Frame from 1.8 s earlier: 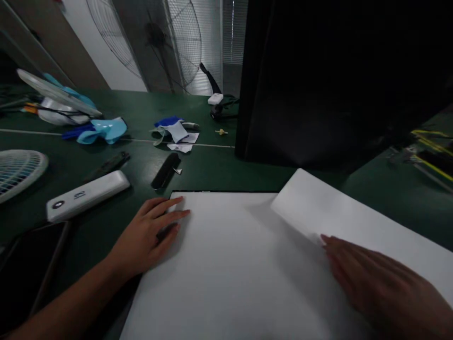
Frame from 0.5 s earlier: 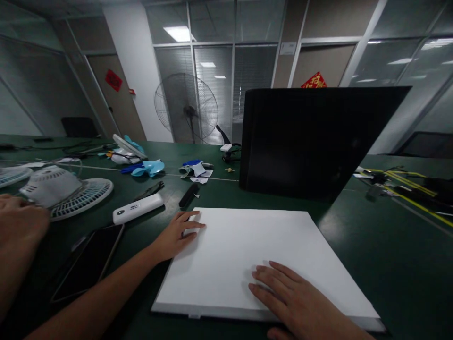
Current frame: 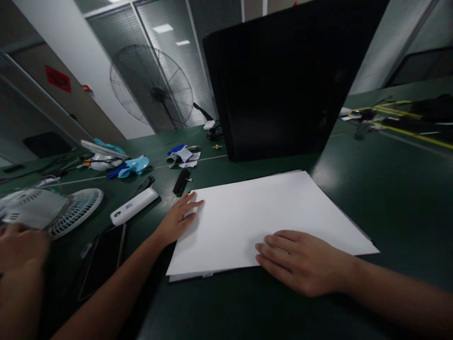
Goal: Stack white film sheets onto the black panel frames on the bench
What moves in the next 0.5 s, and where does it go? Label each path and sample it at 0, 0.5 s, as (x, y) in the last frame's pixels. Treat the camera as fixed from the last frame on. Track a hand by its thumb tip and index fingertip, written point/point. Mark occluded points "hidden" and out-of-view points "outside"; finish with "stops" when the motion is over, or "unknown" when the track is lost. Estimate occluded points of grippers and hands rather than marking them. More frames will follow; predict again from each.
black panel frame with film layers: (202, 276) (204, 264)
left hand: (196, 212)/(202, 202) (185, 203)/(191, 201)
right hand: (273, 271)/(259, 259) (293, 279)/(272, 260)

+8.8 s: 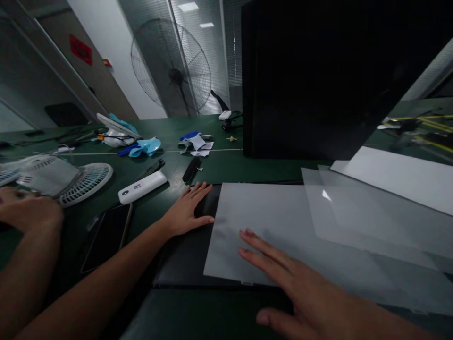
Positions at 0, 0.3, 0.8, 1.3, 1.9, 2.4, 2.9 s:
frosted white film sheet: (297, 236) (294, 232) (259, 231) (231, 238) (231, 238) hidden hidden
translucent glossy film sheet: (379, 217) (379, 217) (426, 221) (327, 221) (305, 220) (251, 226) (230, 233)
translucent glossy film sheet: hidden hidden hidden hidden (353, 218) (327, 234) (323, 230)
left hand: (215, 220)/(212, 188) (213, 219)/(217, 191) (211, 208)/(209, 196) (206, 204)/(209, 198) (200, 198)/(208, 187) (205, 197)/(205, 185) (205, 203)/(209, 201)
right hand: (261, 309)/(241, 252) (264, 265)/(255, 238) (302, 212)/(310, 196) (280, 242)/(272, 214) (271, 256)/(263, 227) (262, 294)/(250, 249) (276, 239)/(282, 211)

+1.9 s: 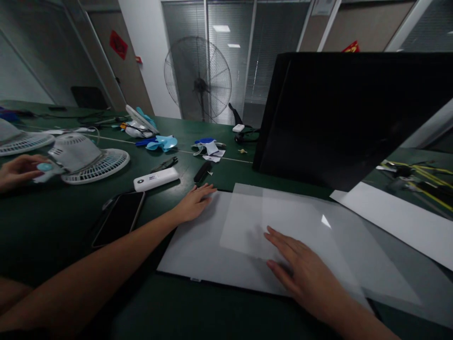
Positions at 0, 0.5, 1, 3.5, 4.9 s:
translucent glossy film sheet: (304, 236) (253, 235) (231, 238) hidden hidden
translucent glossy film sheet: (347, 241) (323, 251) (318, 250) hidden hidden
translucent grey film sheet: (418, 274) (418, 274) (418, 274) hidden (265, 242)
white backing sheet: (403, 219) (403, 219) (403, 219) (403, 219) (419, 242)
left hand: (209, 200)/(217, 191) (215, 200)/(215, 189) (214, 205)/(217, 204) (214, 206)/(215, 195) (216, 204)/(216, 195)
right hand: (271, 263)/(265, 237) (259, 296)/(251, 254) (275, 250)/(283, 226) unknown

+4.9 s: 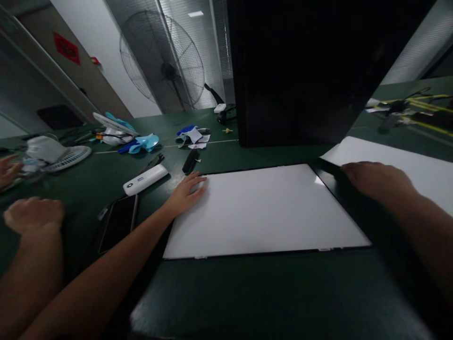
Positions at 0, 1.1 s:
white backing sheet: (403, 168) (265, 207)
right hand: (345, 167)/(348, 170) (269, 235)/(268, 214)

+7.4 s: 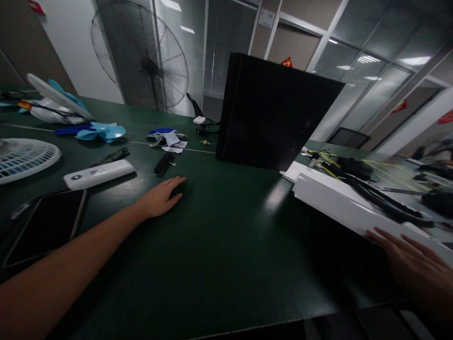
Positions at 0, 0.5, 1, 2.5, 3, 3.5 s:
glossy grey-white film sheet: hidden hidden hidden (341, 221) (334, 222) (245, 237)
left hand: (182, 194)/(185, 179) (181, 195)/(185, 179) (185, 194)/(189, 185) (184, 198)/(178, 198) (189, 209)/(192, 188) (182, 188)/(185, 184)

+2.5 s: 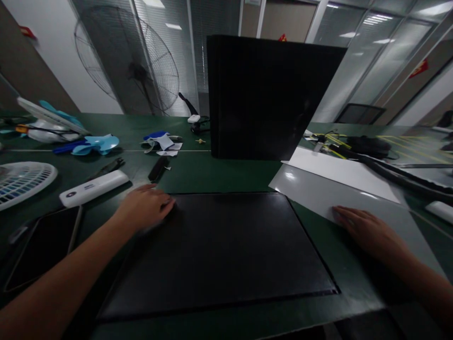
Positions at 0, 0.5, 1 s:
glossy grey-white film sheet: (354, 210) (346, 212) (244, 239)
left hand: (177, 204)/(173, 204) (184, 215)/(187, 191) (174, 194)/(180, 188)
right hand: (340, 220)/(334, 209) (341, 223)/(342, 216) (253, 284)/(249, 241)

